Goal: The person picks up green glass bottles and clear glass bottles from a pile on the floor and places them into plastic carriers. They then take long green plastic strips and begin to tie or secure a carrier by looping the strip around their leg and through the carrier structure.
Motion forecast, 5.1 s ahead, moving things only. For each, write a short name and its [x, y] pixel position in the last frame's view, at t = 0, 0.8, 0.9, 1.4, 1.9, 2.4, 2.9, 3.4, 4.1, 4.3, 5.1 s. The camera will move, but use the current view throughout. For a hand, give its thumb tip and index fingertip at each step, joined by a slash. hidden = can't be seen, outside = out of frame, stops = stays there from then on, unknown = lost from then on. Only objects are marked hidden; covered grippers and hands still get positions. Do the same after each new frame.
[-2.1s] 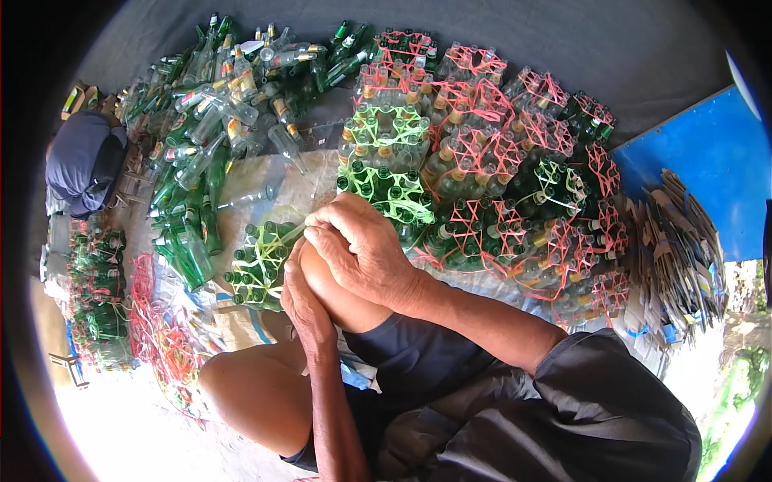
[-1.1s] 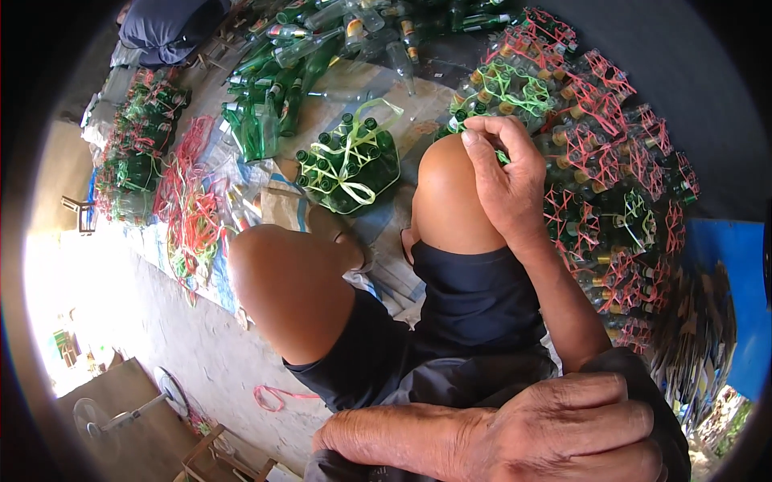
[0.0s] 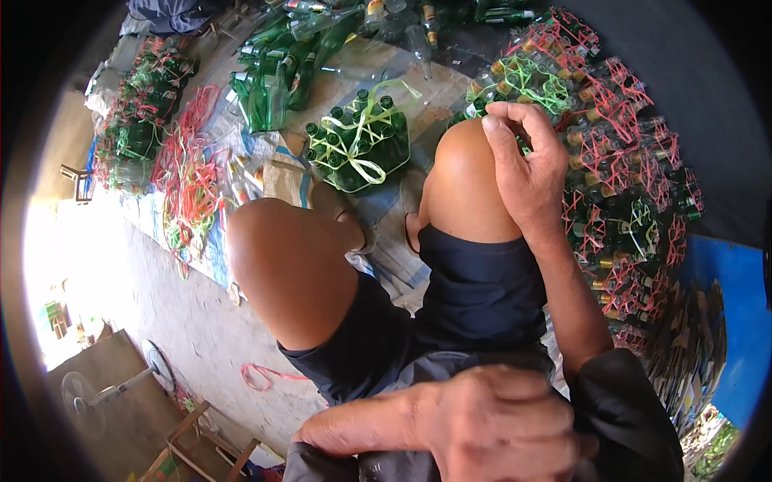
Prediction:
left hand: [583, 448]/[541, 455] [268, 85]/[260, 103] [270, 82]/[273, 81] [273, 79]/[277, 78] [259, 86]/[267, 77] [263, 85]/[269, 80] [270, 87]/[273, 91] [239, 44]/[232, 61] [221, 32]/[214, 50] stops
right hand: [491, 120]/[494, 111] [467, 216]/[465, 221] [471, 243]/[472, 246] [508, 257]/[510, 262] [508, 240]/[508, 244] [492, 279]/[498, 282] [480, 300]/[479, 311] [460, 170]/[458, 166] [373, 136]/[336, 131] [369, 136]/[336, 130] [378, 134]/[338, 132]

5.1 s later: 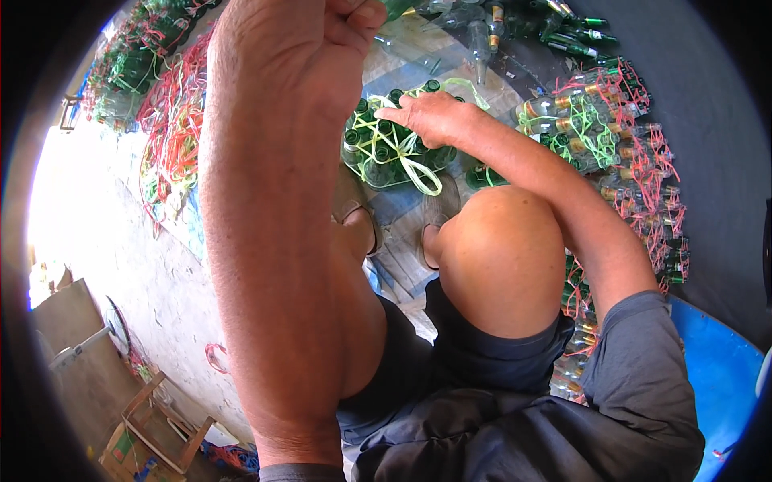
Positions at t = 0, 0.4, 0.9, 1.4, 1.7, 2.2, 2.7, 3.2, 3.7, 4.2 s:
bundle of green bottles tied with green strip: [393, 139] [390, 141] [394, 141] [396, 143] [393, 142] [394, 142] [399, 143] [436, 107] [610, 139] [659, 333]
right hand: [425, 133]/[380, 117] [419, 122]/[369, 117] [416, 130]/[371, 120] [406, 124]/[380, 123] [398, 124]/[376, 124] [407, 124]/[382, 120] [411, 125]/[383, 120] [470, 82]/[423, 67] [694, 155]/[672, 109] [689, 356]/[701, 317]

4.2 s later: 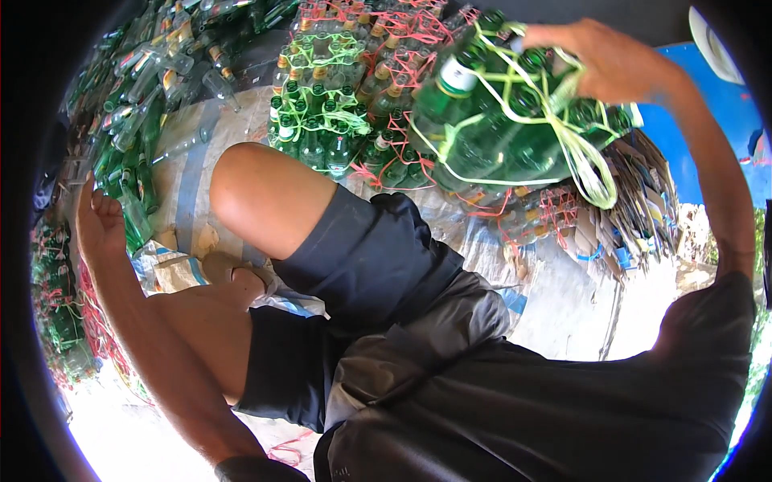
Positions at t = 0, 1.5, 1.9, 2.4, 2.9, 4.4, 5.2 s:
bundle of green bottles tied with green strip: [513, 111] [474, 245] [471, 241] [469, 236] [470, 237] [474, 202] [474, 202]
left hand: [87, 182]/[88, 188] [100, 193]/[96, 214] [97, 201]/[93, 221] [98, 203]/[98, 208] [102, 205]/[105, 201] [219, 164]/[231, 160] [228, 142]/[235, 142]
right hand: [559, 91]/[517, 48] [500, 255]/[484, 233] [499, 252]/[481, 234] [498, 244]/[479, 230] [495, 244]/[475, 229] [430, 177]/[419, 160] [269, 170]/[260, 133]

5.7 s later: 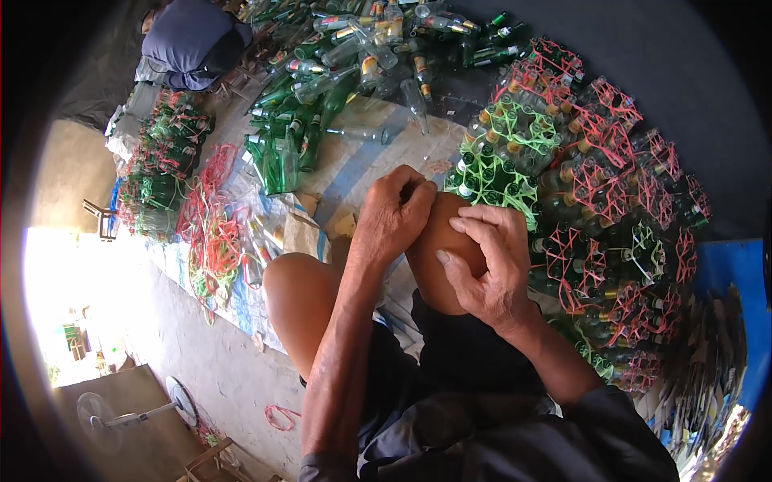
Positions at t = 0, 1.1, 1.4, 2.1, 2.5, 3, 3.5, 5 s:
left hand: [425, 186]/[424, 191] [430, 178]/[429, 184] [430, 179]/[428, 180] [434, 169]/[429, 173] [436, 170]/[433, 175] [432, 175]/[426, 180] [412, 176]/[403, 186] [235, 175]/[195, 105]
right hand: [449, 250]/[456, 219] [444, 250]/[452, 219] [447, 248]/[457, 217] [453, 239]/[462, 210] [454, 239]/[463, 211] [450, 245]/[461, 215] [437, 252]/[450, 221] [432, 258]/[441, 227]

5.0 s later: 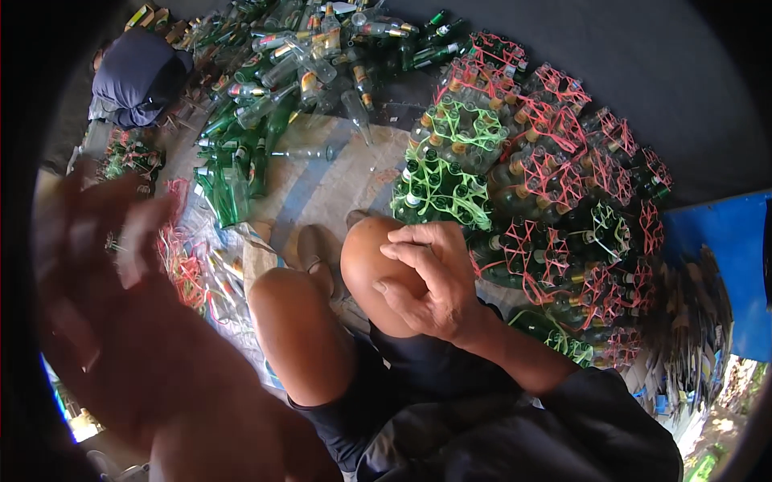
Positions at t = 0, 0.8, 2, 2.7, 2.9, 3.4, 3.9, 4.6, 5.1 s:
left hand: [166, 255]/[123, 185] [99, 408]/[75, 372] [77, 373]/[71, 345] unknown
right hand: [390, 276]/[395, 245] [400, 272]/[407, 242] [403, 278]/[407, 247] [398, 275]/[404, 245] [408, 274]/[414, 244] [404, 272]/[410, 241] [408, 286]/[412, 258] [396, 164]/[397, 153] [392, 144]/[385, 137]

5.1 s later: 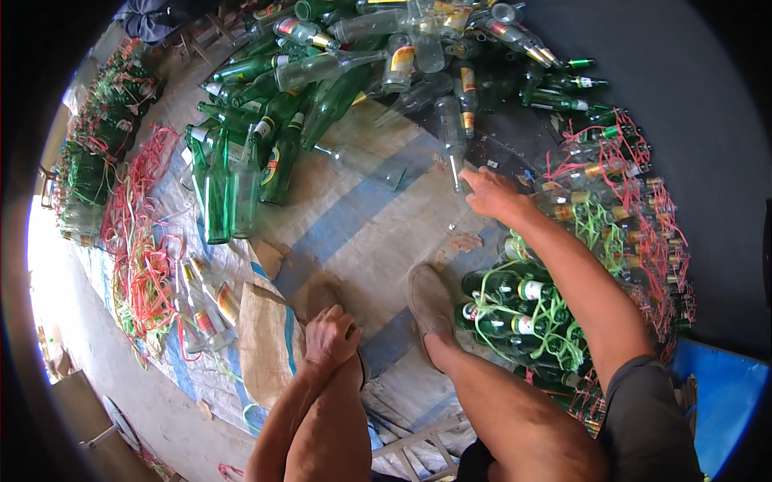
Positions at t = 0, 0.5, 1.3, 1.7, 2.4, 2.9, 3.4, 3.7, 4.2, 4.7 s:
clear glass bottle: [452, 136] [451, 131] [425, 182] [343, 213] [311, 212] [314, 209] [317, 215] stops
clear glass bottle: [367, 165] [367, 165] [367, 165] [367, 165] [367, 165] [367, 165] [358, 161] [375, 183] [385, 194] [381, 179]
right hand: [473, 197]/[463, 180] [450, 196]/[453, 191] [451, 173]/[451, 169] [361, 211]/[364, 205] [305, 218]/[305, 196] [311, 227]/[307, 193] [383, 190]/[384, 162] [412, 210]/[412, 185] [403, 215]/[401, 189] [371, 206]/[378, 166]

